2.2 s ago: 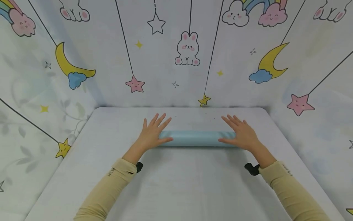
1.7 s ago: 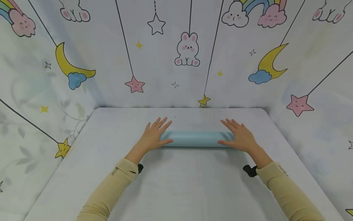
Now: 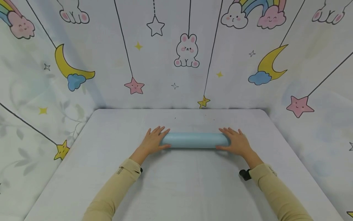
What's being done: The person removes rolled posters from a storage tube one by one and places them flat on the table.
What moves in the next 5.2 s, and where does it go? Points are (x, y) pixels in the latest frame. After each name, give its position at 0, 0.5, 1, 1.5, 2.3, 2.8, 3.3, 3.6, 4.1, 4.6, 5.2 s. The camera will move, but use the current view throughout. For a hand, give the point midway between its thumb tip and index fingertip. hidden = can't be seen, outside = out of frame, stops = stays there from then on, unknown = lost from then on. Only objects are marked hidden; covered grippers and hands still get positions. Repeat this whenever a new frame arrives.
light blue storage tube: (195, 141) (195, 140) (196, 141) (196, 142) (200, 147) (201, 149) (202, 152) stops
left hand: (170, 138) (170, 139) (170, 140) (170, 141) (173, 146) (173, 149) stops
right hand: (220, 139) (220, 141) (220, 141) (222, 142) (225, 147) (227, 150) (228, 153) (228, 153) (228, 153) (225, 153) (212, 153)

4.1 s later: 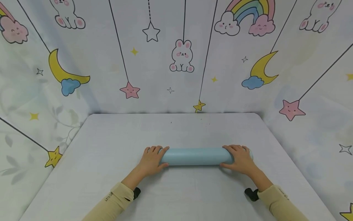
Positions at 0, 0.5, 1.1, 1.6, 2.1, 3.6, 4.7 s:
right hand: (224, 157) (221, 156) (207, 157) (196, 157) (192, 157) stops

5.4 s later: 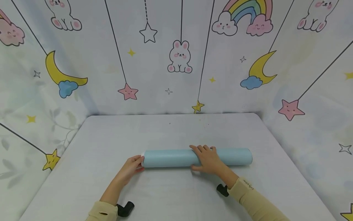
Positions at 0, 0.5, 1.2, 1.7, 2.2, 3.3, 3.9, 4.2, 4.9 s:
light blue storage tube: (198, 158) (201, 158) (210, 158) (217, 157) (218, 158) (219, 158) (218, 158) (218, 158) (221, 157)
white-backed printed poster: (143, 158) (143, 159) (147, 159) stops
left hand: (145, 158) (146, 158) (143, 157) (142, 156) (142, 155) (166, 155) (166, 156) (165, 157) (161, 159)
right hand: (191, 158) (197, 157) (205, 157) (212, 158) (213, 157) (213, 157) (214, 157) (213, 157) (217, 157)

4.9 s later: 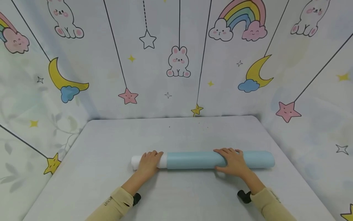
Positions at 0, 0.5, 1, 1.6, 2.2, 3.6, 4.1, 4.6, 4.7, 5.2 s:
light blue storage tube: (221, 160) (227, 160) (231, 160) (237, 161) (237, 152) (245, 137) (248, 135) stops
left hand: (161, 162) (158, 163) (153, 163) (151, 163) (151, 164) (151, 164) (150, 164) (150, 164) (151, 164) (153, 166)
right hand: (216, 160) (222, 160) (227, 160) (234, 159) (234, 149) (241, 134) (247, 131) (246, 132) (245, 132) (241, 132)

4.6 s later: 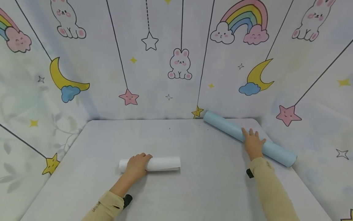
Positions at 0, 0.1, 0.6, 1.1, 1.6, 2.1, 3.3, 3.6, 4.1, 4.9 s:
white-backed printed poster: (150, 164) (150, 164) (155, 163) (156, 167) (163, 167) (169, 165) (174, 163) (173, 163) (168, 164) (169, 165)
left hand: (150, 166) (151, 166) (153, 168) (160, 161) (164, 160) (168, 158) (174, 157) (169, 156) (163, 165) (161, 166)
right hand: (246, 135) (245, 135) (241, 135) (231, 137) (213, 140) (196, 149) (171, 166) (170, 167) (167, 169) (167, 171)

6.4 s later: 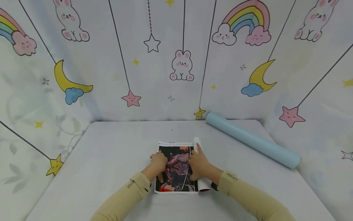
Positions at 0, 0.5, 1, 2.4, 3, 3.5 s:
white-backed printed poster: (181, 166) (188, 167) (191, 167) stops
right hand: (191, 173) (208, 171) (215, 171) (222, 172) stops

